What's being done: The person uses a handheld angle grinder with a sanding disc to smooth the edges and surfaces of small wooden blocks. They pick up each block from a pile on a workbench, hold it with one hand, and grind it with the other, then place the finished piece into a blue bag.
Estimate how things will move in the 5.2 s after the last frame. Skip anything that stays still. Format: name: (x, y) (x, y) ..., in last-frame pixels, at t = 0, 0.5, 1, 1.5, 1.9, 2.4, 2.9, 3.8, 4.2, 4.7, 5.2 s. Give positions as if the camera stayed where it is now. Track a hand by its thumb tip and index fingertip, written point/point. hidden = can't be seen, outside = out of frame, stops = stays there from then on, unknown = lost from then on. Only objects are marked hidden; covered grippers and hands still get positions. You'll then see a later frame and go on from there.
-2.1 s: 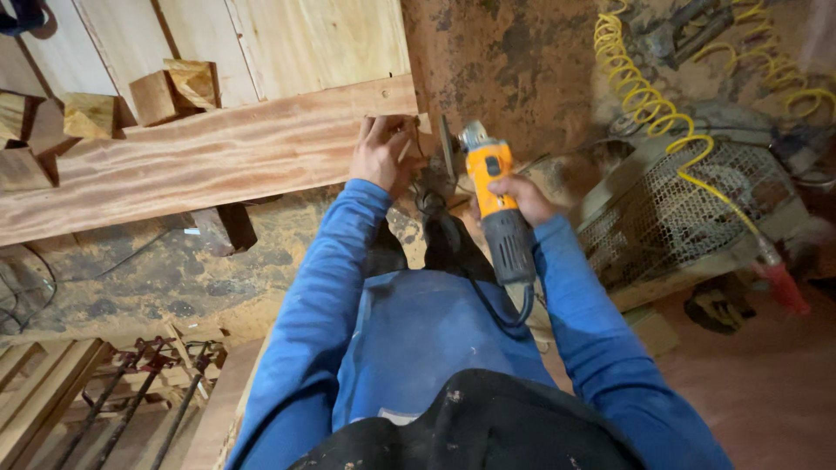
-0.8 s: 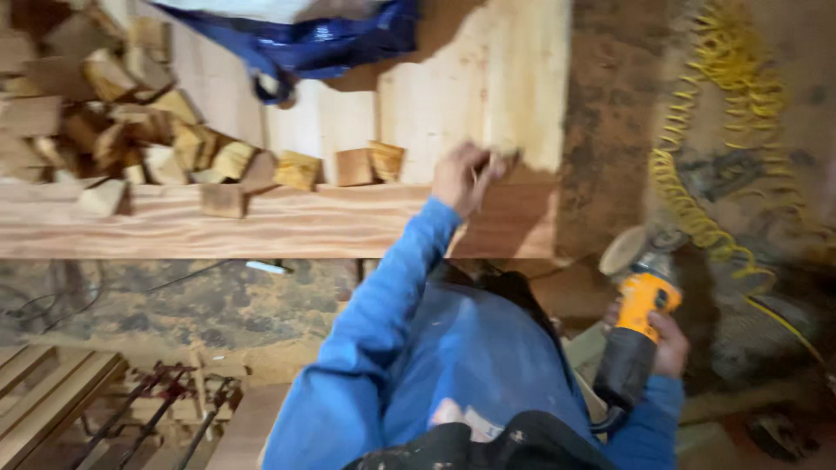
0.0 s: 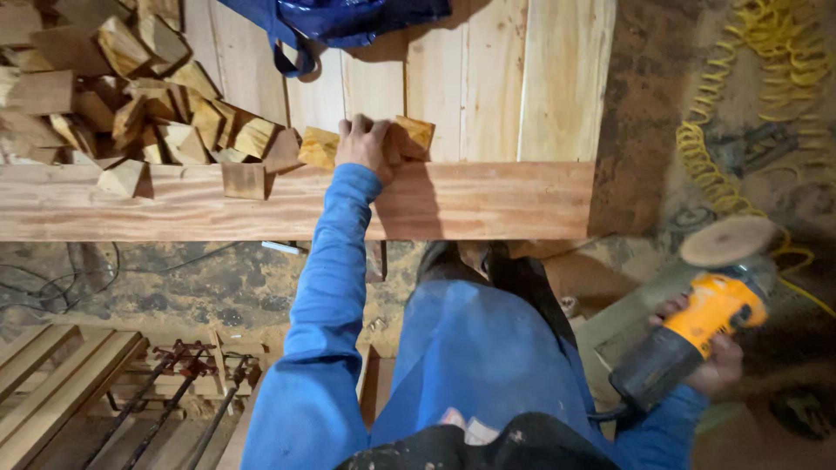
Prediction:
orange angle grinder: (699, 326) (740, 297) (692, 259) (631, 242) (618, 235) (618, 232) (614, 229) (636, 244) (636, 242) (615, 235) (611, 236)
small faceted wooden block: (384, 144) (528, 193) (549, 187) (567, 186) (565, 189) (564, 187) (566, 184) (560, 180) (563, 185) stops
left hand: (390, 159)/(390, 122) (518, 185)/(513, 193) (525, 197)/(531, 167) (553, 210)/(550, 176) (555, 210)/(554, 174) (553, 209)/(552, 172) (557, 208)/(553, 172) (531, 197)/(539, 155) (554, 204)/(546, 172) (552, 199)/(555, 173) (563, 214)/(558, 174)
right hand: (719, 343)/(690, 302) (752, 314)/(727, 276) (671, 270)/(682, 241) (612, 256)/(636, 228) (599, 246)/(625, 216) (601, 245)/(624, 217) (598, 245)/(625, 217) (617, 250)/(647, 231) (616, 251)/(640, 228) (603, 248)/(628, 219) (599, 252)/(627, 223)

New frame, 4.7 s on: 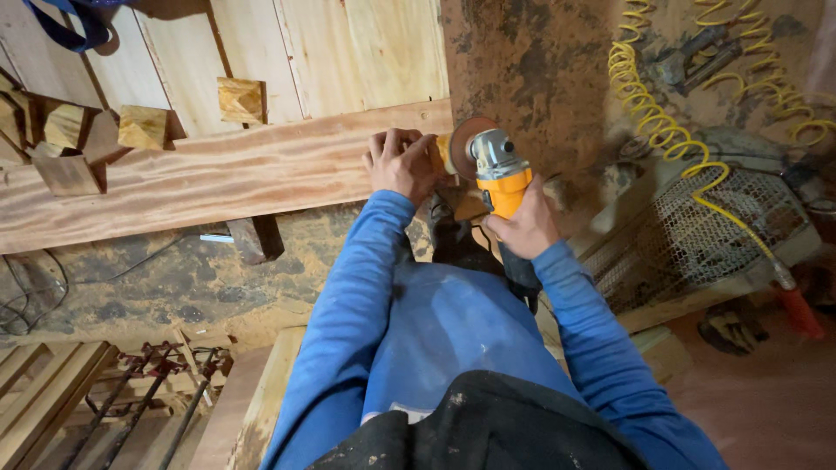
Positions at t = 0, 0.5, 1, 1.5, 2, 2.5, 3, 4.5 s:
orange angle grinder: (506, 198) (505, 200) (506, 204) (509, 194) (537, 205) (526, 204) (515, 198) (519, 216)
left hand: (437, 165)/(433, 136) (448, 180)/(434, 136) (446, 175)/(435, 136) (445, 177)/(434, 138) (437, 170)/(406, 115) (440, 172)/(425, 140) (433, 168)/(431, 137) (444, 184)/(431, 141)
right hand: (492, 214)/(519, 179) (491, 219)/(522, 183) (491, 223)/(527, 181) (492, 212)/(522, 180) (516, 213)/(549, 185) (507, 217)/(532, 186) (496, 217)/(523, 183) (504, 228)/(536, 193)

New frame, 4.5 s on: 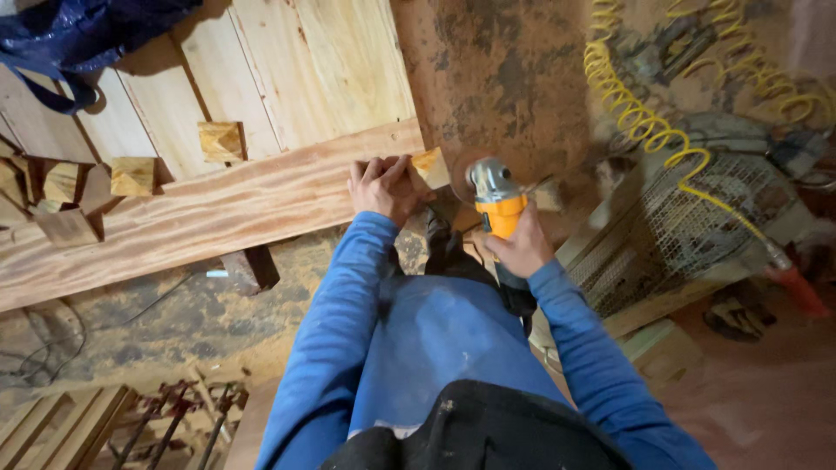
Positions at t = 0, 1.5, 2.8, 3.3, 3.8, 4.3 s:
orange angle grinder: (503, 222) (502, 206) (530, 225) (508, 229) (503, 215) (507, 229)
right hand: (488, 235)/(517, 198) (485, 222)/(513, 187) (532, 222)/(514, 212) (513, 222)/(488, 231) (505, 205)/(485, 213) (507, 219)/(489, 227)

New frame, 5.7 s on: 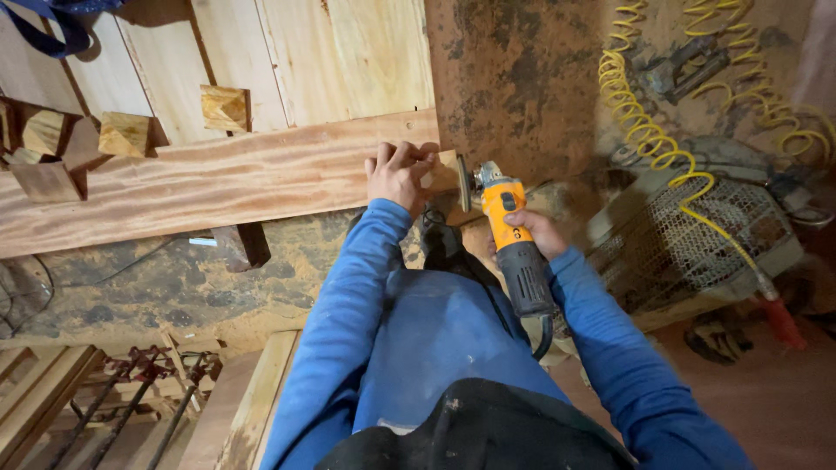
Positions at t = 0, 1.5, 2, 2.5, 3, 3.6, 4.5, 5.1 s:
orange angle grinder: (509, 228) (510, 237) (507, 227) (507, 229) (517, 239) (502, 239) (503, 246) (535, 242)
small faceted wooden block: (443, 170) (440, 171) (443, 173) (442, 174) (425, 171) (436, 178) (436, 175) (445, 183)
left hand: (426, 191)/(434, 160) (431, 197)/(431, 161) (431, 196)/(434, 163) (431, 194)/(434, 164) (425, 189)/(410, 147) (422, 198)/(427, 167) (425, 196)/(427, 164) (439, 194)/(439, 176)
right hand: (511, 219)/(490, 231) (514, 226)/(491, 230) (508, 217)/(487, 223) (508, 218)/(487, 226) (519, 231)/(500, 237) (505, 228)/(482, 229) (501, 235)/(484, 241) (537, 230)/(516, 229)

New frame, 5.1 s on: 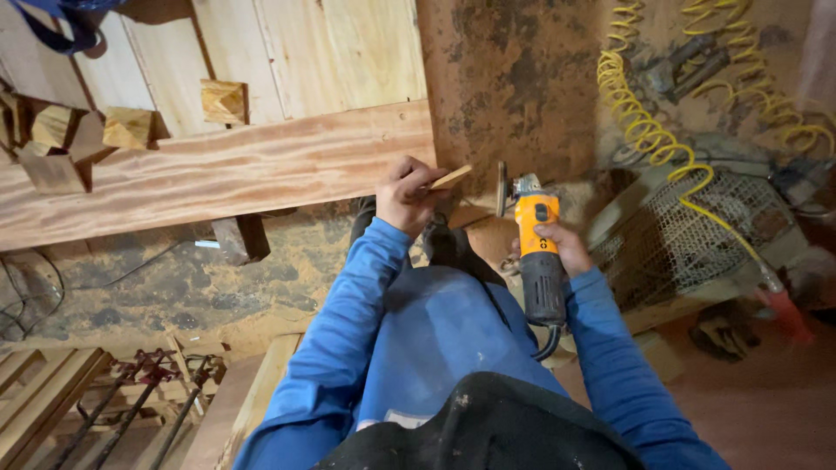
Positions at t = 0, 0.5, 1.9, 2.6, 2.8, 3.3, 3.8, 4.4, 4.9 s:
orange angle grinder: (538, 240) (551, 249) (568, 207) (511, 216) (508, 217) (503, 216) (496, 217) (505, 222) (526, 225)
small faceted wooden block: (448, 179) (418, 160) hidden hidden hidden hidden hidden hidden hidden
small faceted wooden block: (223, 102) (223, 102) (427, 166) (423, 165) (429, 166) (432, 166) (433, 164) (441, 166) (429, 159)
left hand: (441, 190)/(441, 172) (413, 143)/(397, 138) (415, 167)/(409, 152) (415, 177)/(417, 147) (420, 183)/(424, 149) (427, 180)/(430, 147) (428, 181)/(427, 147) (421, 172)/(428, 147) (441, 187)/(398, 161)
right hand: (540, 228)/(520, 227) (552, 236)/(532, 234) (559, 215)/(558, 175) (492, 233)/(526, 194) (488, 230)/(522, 193) (486, 227)/(517, 192) (480, 228)/(521, 187) (485, 235)/(528, 193) (505, 233)/(538, 202)

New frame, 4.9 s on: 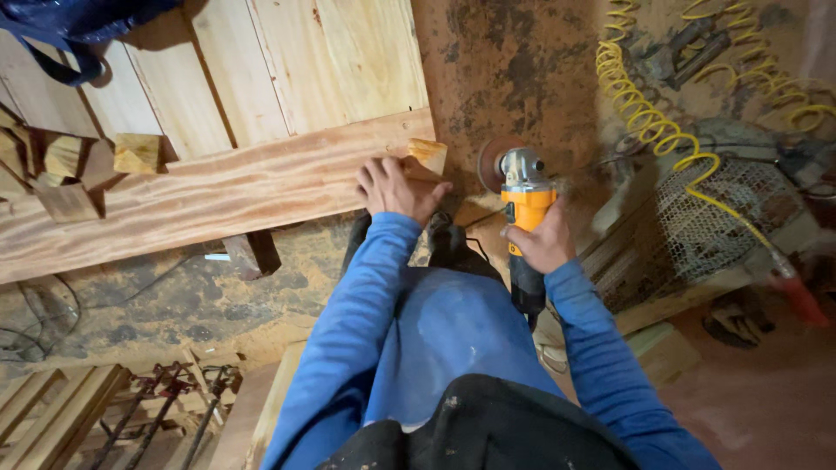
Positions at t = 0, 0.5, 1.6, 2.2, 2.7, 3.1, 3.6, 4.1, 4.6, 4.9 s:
orange angle grinder: (528, 219) (506, 203) (497, 203) (499, 210) (534, 220) (519, 209) (493, 200) (503, 196) (511, 207) (493, 203)
left hand: (440, 186)/(395, 162) (425, 188)/(417, 149) (422, 189)/(421, 148) (427, 190)/(423, 150) (423, 178)/(391, 141) (431, 184)/(414, 151) (414, 182)/(416, 154) (422, 190)/(415, 151) (426, 190)/(413, 152) (419, 192)/(414, 152)
right hand: (507, 228)/(539, 195) (491, 220)/(521, 179) (485, 219)/(515, 182) (485, 230)/(515, 187) (514, 228)/(544, 198) (500, 224)/(528, 188) (478, 220)/(507, 183) (486, 217)/(520, 176) (491, 220)/(521, 184) (479, 220)/(513, 178)

